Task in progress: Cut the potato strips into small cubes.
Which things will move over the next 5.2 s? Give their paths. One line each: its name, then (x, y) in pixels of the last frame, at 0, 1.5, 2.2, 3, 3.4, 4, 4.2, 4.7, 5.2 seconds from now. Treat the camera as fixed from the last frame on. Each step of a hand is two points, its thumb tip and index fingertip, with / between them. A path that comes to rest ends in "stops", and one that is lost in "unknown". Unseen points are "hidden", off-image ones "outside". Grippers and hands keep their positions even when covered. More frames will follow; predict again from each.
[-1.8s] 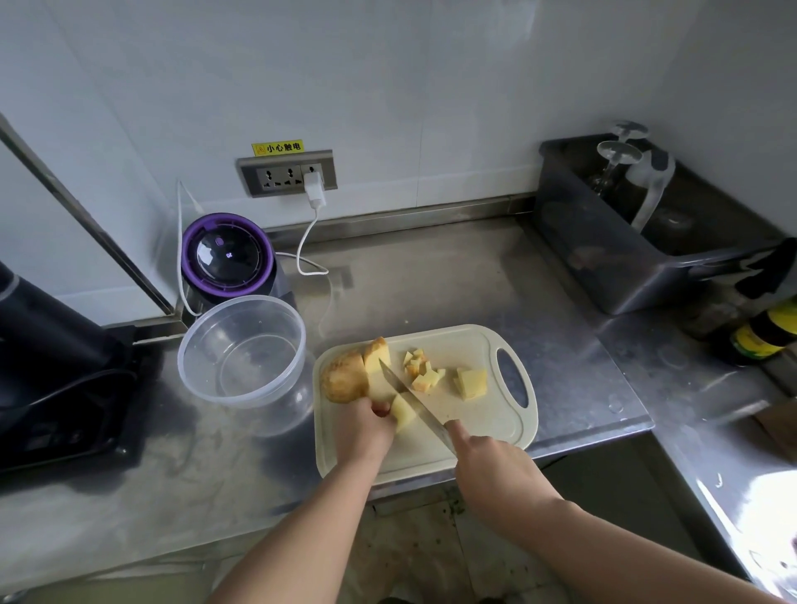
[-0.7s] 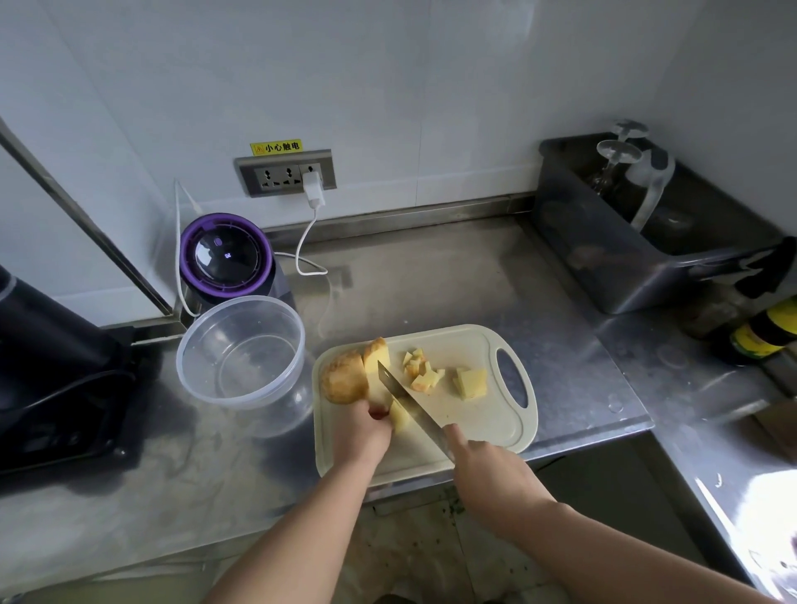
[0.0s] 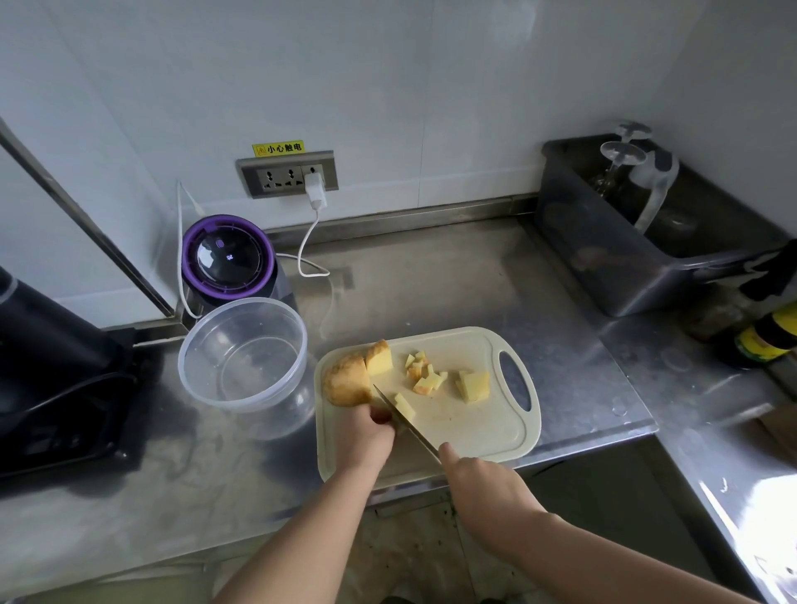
kitchen knife: (420, 436) (419, 439) (446, 405) (470, 399) (486, 412) (475, 436) (474, 437) (477, 420) (474, 418)
small potato chunk: (400, 411) (398, 413) (401, 411) (402, 411) (438, 406) (432, 410) (432, 411) (433, 400) (403, 411)
left hand: (393, 415)/(394, 411) (397, 419)/(393, 421) (403, 419)/(393, 420) (401, 412)/(390, 415) (435, 406)/(431, 396) (429, 408)/(420, 396) (430, 406)/(421, 396) (431, 399)/(422, 390) (390, 378)/(396, 365)
right hand: (458, 479)/(435, 439) (469, 485)/(440, 450) (481, 430)/(459, 393) (493, 419)/(482, 390) (528, 450)/(509, 424) (527, 476)/(500, 454) (530, 482)/(500, 461) (529, 462)/(504, 442) (508, 444)/(492, 422)

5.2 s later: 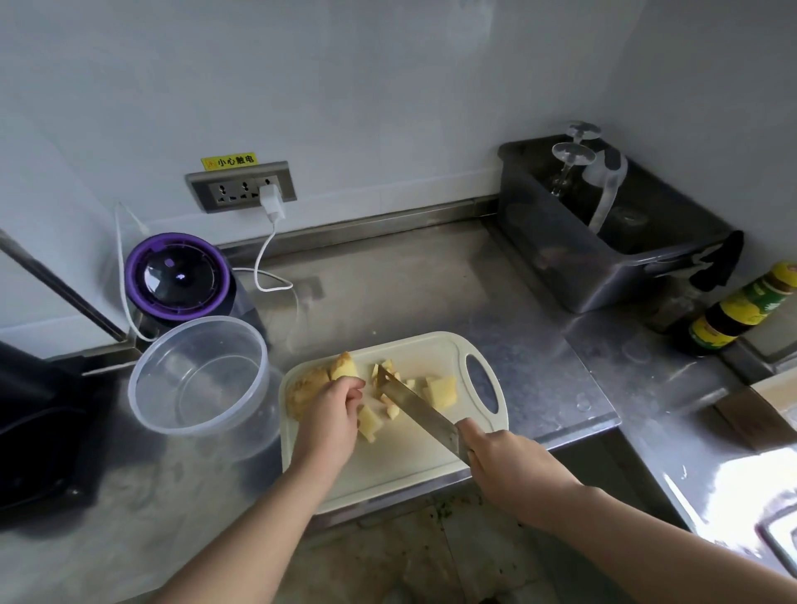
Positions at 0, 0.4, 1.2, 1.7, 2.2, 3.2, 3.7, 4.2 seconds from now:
kitchen knife: (438, 426) (429, 432) (411, 440) (407, 435) (405, 430) (408, 429) (397, 438) (399, 445)
left hand: (354, 391)/(361, 377) (369, 434)/(373, 388) (375, 433)/(363, 413) (368, 426)/(363, 408) (376, 425)/(370, 414) (375, 419)/(366, 415) (355, 417)/(355, 409) (355, 415)/(357, 405)
right hand: (473, 450)/(456, 429) (468, 465)/(447, 438) (451, 471)/(428, 445) (442, 472)/(420, 440) (447, 464)/(421, 429) (440, 468)/(421, 432) (436, 471)/(412, 437) (431, 478)/(411, 446)

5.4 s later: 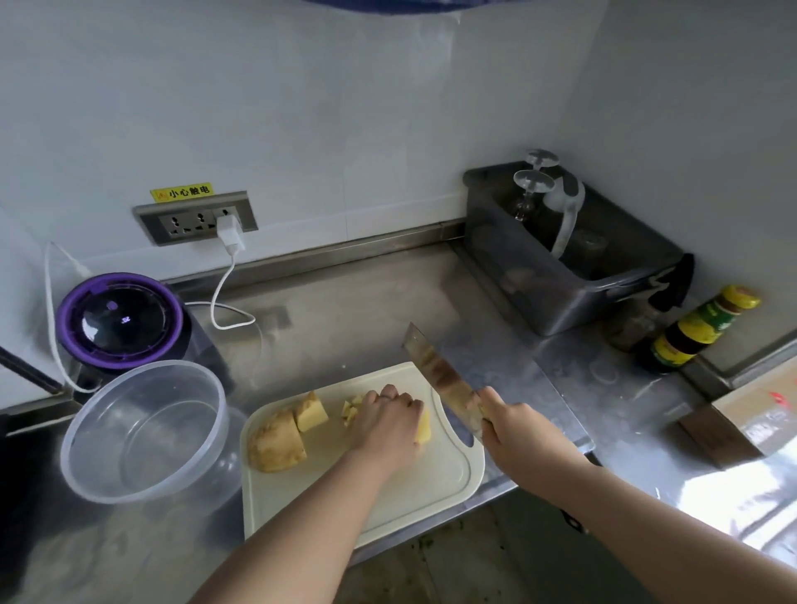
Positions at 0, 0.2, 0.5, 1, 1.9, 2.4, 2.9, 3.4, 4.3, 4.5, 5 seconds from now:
kitchen knife: (453, 389) (458, 389) (457, 389) (456, 385) (391, 474) (382, 476) (382, 471) (372, 481) (371, 482) (374, 485) (367, 483)
blocky potato chunk: (422, 426) (425, 424) (425, 423) (424, 413) (320, 505) (345, 473) (350, 476) (349, 471) stops
left hand: (420, 429)/(414, 397) (416, 421)/(414, 395) (426, 427)/(421, 399) (429, 416)/(429, 387) (325, 507)/(321, 456) (338, 473)/(339, 447) (342, 480)/(345, 459) (316, 524)/(332, 502) (314, 516)/(332, 499) (310, 516)/(324, 507) (309, 519)/(328, 498)
right hand: (485, 412)/(479, 398) (488, 410)/(482, 396) (484, 411)/(479, 399) (482, 408)/(475, 393) (427, 496)/(408, 467) (426, 503)/(399, 470) (430, 496)/(399, 460) (429, 511)/(393, 475) (422, 517)/(389, 479) (420, 521)/(392, 483) (420, 515)/(388, 485)

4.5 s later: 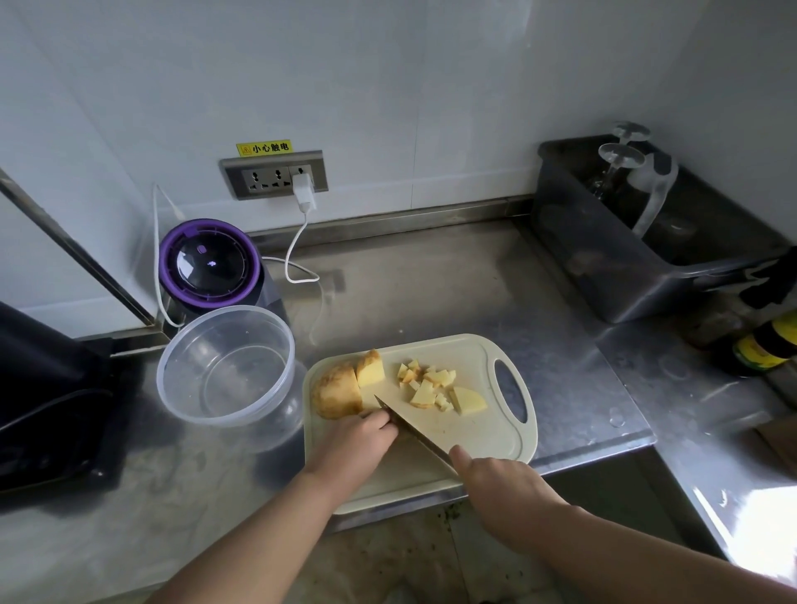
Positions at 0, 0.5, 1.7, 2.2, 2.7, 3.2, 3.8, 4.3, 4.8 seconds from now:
kitchen knife: (428, 443) (424, 440) (417, 444) (423, 437) (414, 445) (416, 446) (453, 413) (491, 406) (480, 448)
blocky potato chunk: (400, 426) (398, 429) (403, 427) (396, 429) (401, 426) (406, 425) (400, 426) (439, 421) (427, 426)
left hand: (363, 464)/(378, 457) (361, 467)/(381, 450) (370, 463)/(382, 450) (359, 467)/(385, 446) (370, 468)/(386, 447) (363, 467)/(384, 449) (397, 432)/(391, 410) (442, 410)/(442, 389) (427, 425)/(425, 411)
right hand: (472, 483)/(446, 444) (474, 477)/(444, 445) (459, 491)/(432, 450) (461, 478)/(439, 436) (456, 489)/(429, 448) (446, 484)/(428, 451) (480, 437)/(468, 408) (523, 440)/(509, 409) (539, 489)/(512, 468)

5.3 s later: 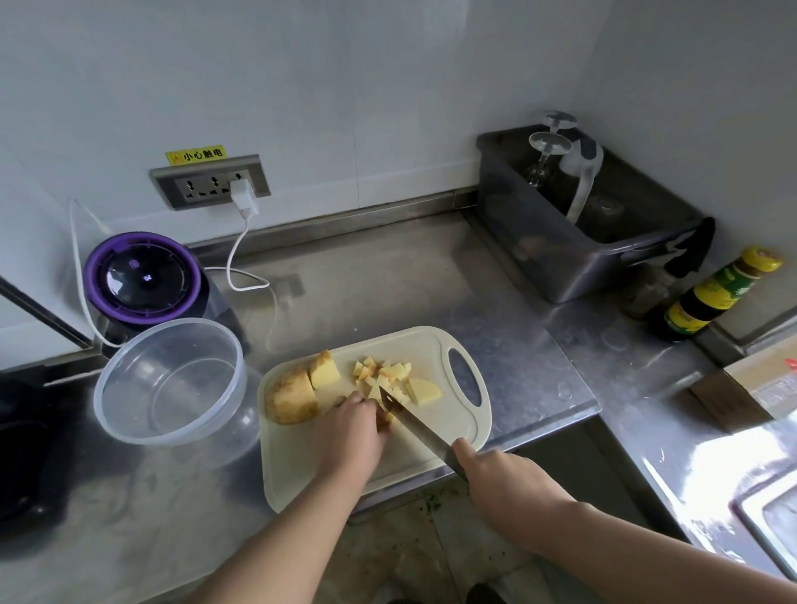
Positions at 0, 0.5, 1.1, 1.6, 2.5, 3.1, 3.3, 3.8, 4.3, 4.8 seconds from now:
kitchen knife: (431, 438) (431, 422) (425, 421) (397, 439) (380, 443) (387, 433) (378, 447) (376, 454) (416, 409) (426, 407)
blocky potato chunk: (382, 416) (377, 410) (363, 425) (355, 430) (353, 432) (350, 436) (348, 439) (345, 436) (367, 417) hidden
left hand: (383, 412)/(379, 401) (384, 400)/(374, 389) (359, 430)/(359, 407) (357, 435)/(348, 416) (351, 428)/(348, 423) (357, 433)/(345, 425) (353, 437)/(346, 427) (349, 435)/(346, 425) (365, 408)/(356, 402) (327, 392)/(345, 384)
right hand: (487, 476)/(457, 453) (481, 452)/(456, 432) (465, 452)/(447, 427) (444, 470)/(418, 445) (436, 476)/(405, 448) (427, 469)/(408, 443) (429, 476)/(403, 454) (430, 485)/(401, 458) (451, 431)/(432, 401) (498, 417)/(448, 396)

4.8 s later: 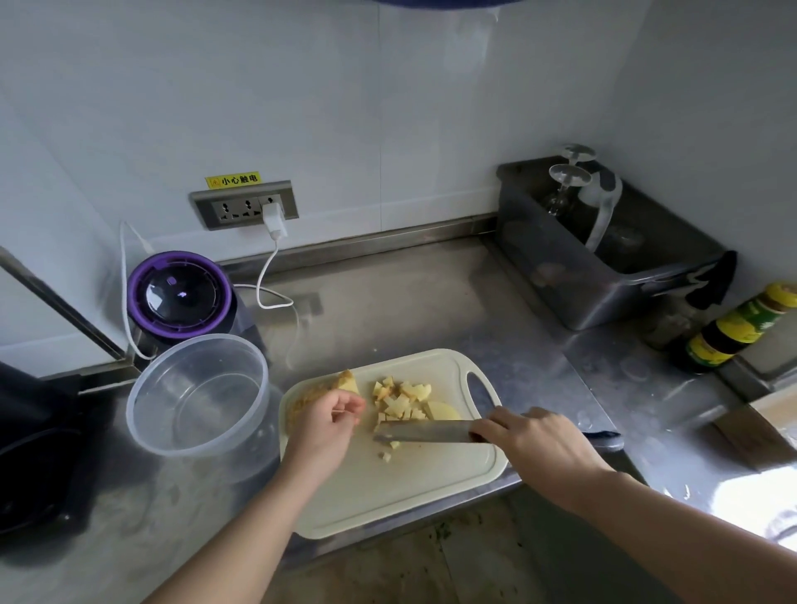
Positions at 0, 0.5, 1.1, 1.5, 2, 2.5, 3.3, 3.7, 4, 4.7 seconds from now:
kitchen knife: (446, 431) (493, 391) (522, 375) (490, 403) (420, 449) (444, 420) (422, 447) (410, 451) (423, 430) (454, 418)
potato wedge: (442, 411) (442, 411) (453, 418) (420, 423) (331, 481) (350, 468) (370, 444) (369, 439) (370, 434) (372, 444)
left hand: (349, 412)/(367, 404) (390, 389)/(407, 382) (444, 391)/(447, 382) (424, 425)/(421, 416) (339, 483)/(335, 469) (364, 466)/(360, 448) (375, 451)/(364, 423) (368, 444)/(361, 417) (373, 443)/(370, 418) (389, 384)/(409, 369)
right hand: (519, 445)/(468, 420) (543, 408)/(514, 389) (567, 383)/(540, 364) (532, 411)/(520, 427) (458, 442)/(450, 465) (481, 415)/(468, 429) (468, 458)/(435, 434) (465, 477)/(427, 444) (493, 474)/(446, 435) (540, 472)/(489, 430)

